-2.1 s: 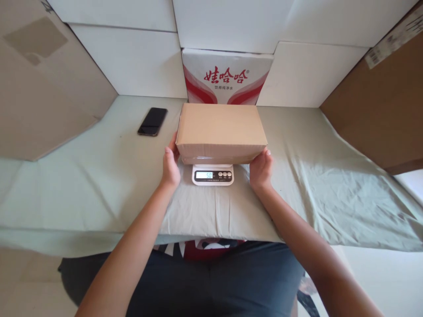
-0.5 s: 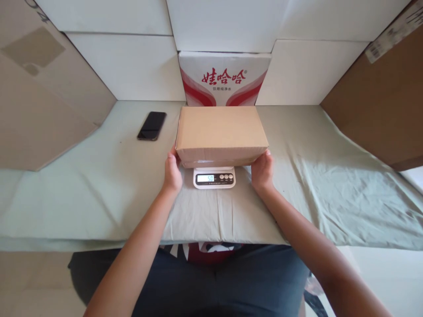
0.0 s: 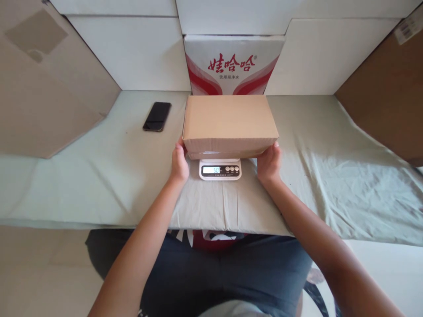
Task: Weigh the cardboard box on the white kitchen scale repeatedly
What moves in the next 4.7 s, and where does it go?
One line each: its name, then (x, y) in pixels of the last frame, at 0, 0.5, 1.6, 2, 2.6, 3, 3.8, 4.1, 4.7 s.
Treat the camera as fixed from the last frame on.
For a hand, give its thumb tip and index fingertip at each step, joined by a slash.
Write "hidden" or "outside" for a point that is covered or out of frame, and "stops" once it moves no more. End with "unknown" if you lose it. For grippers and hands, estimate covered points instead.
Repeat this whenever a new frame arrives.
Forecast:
small brown cardboard box: (230, 127) (228, 127) (221, 89) (221, 103) (220, 103) (221, 103) (221, 103) (222, 102) (221, 94)
left hand: (172, 143)/(192, 134) (174, 144)/(190, 132) (175, 99)/(194, 99) (182, 104)/(197, 106) (180, 105)/(193, 102) stops
right hand: (277, 139)/(258, 133) (275, 139)/(257, 134) (266, 94)/(250, 91) unknown

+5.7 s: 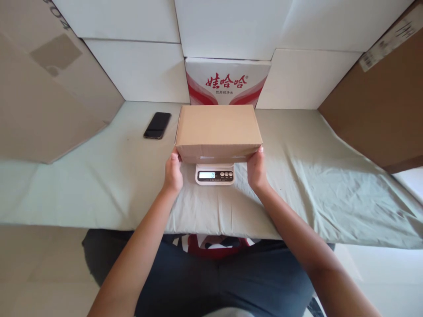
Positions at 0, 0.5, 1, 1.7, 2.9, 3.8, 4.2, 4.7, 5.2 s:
left hand: (169, 154)/(187, 143) (170, 154)/(187, 145) (171, 153)/(187, 143) (171, 153)/(187, 143) (161, 148)/(175, 133) (163, 148)/(181, 135) (163, 148)/(181, 135) (165, 147)/(182, 138) (166, 147)/(183, 140)

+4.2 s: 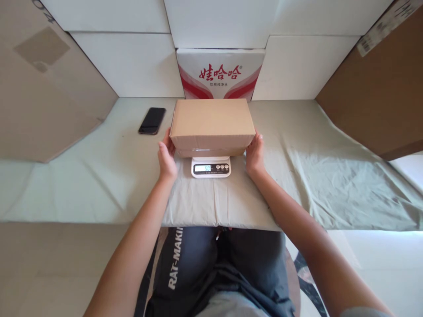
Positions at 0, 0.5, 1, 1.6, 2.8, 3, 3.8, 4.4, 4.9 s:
small brown cardboard box: (213, 128) (213, 128) (213, 128) (213, 128) (213, 127) (214, 126) (213, 105) stops
left hand: (157, 142)/(176, 130) (159, 141)/(177, 132) (161, 141)/(178, 134) (162, 141)/(179, 130) (163, 144)/(182, 134) (161, 142)/(182, 132) (171, 108)/(190, 109) (172, 110)/(192, 112) (163, 110)/(178, 107)
right hand: (261, 134)/(249, 124) (259, 134)/(247, 126) (258, 135)/(246, 126) (260, 136)/(249, 123) (259, 136)/(244, 119) (262, 135)/(245, 120) (243, 105)/(237, 96) (243, 109)/(237, 102) (249, 110)/(245, 101)

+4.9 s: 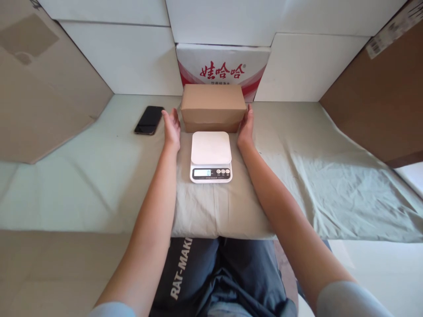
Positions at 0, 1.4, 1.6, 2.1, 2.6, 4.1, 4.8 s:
small brown cardboard box: (213, 108) (213, 108) (213, 109) (208, 91) (213, 125) (215, 130) (215, 130)
left hand: (160, 109)/(177, 106) (171, 108)/(190, 109) (172, 108)/(191, 109) (153, 100)/(179, 98) (153, 153)/(177, 138) (162, 152)/(182, 138) (147, 151)/(152, 127)

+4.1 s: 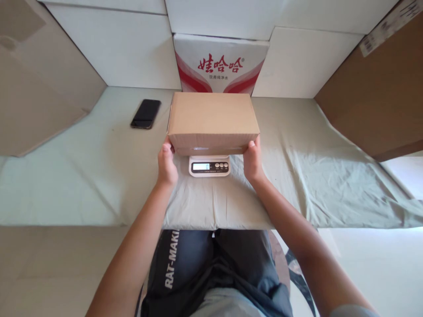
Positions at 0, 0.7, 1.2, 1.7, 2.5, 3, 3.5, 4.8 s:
left hand: (161, 145)/(180, 132) (146, 144)/(150, 120) (149, 139)/(158, 122) (152, 139)/(161, 122) (154, 139)/(164, 122) (154, 138)/(164, 122) (155, 137)/(167, 124) (156, 139)/(171, 123)
right hand: (250, 141)/(247, 120) (260, 139)/(255, 118) (263, 135)/(258, 121) (261, 134)/(253, 121) (259, 134)/(248, 123) stops

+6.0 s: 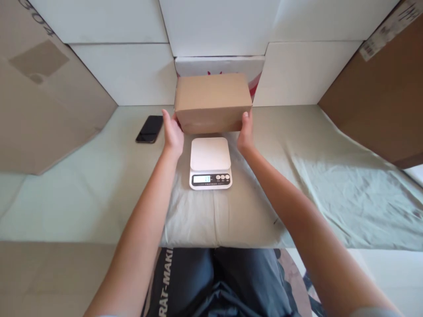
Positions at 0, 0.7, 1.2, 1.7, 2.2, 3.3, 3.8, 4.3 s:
small brown cardboard box: (213, 104) (214, 115) (214, 114) (214, 114) (214, 112) (213, 134) stops
left hand: (156, 109)/(189, 107) (175, 111)/(192, 110) (166, 117)/(188, 114) (174, 114)/(192, 114) (174, 111)/(193, 111) (163, 163)/(180, 145) (165, 159)/(181, 142) (165, 160)/(180, 141)
right hand: (247, 112)/(241, 99) (233, 120)/(234, 111) (240, 120)/(237, 115) (237, 120)/(233, 112) (239, 116)/(236, 108) (250, 157)/(249, 132) (248, 156)/(246, 132) (248, 154)/(244, 134)

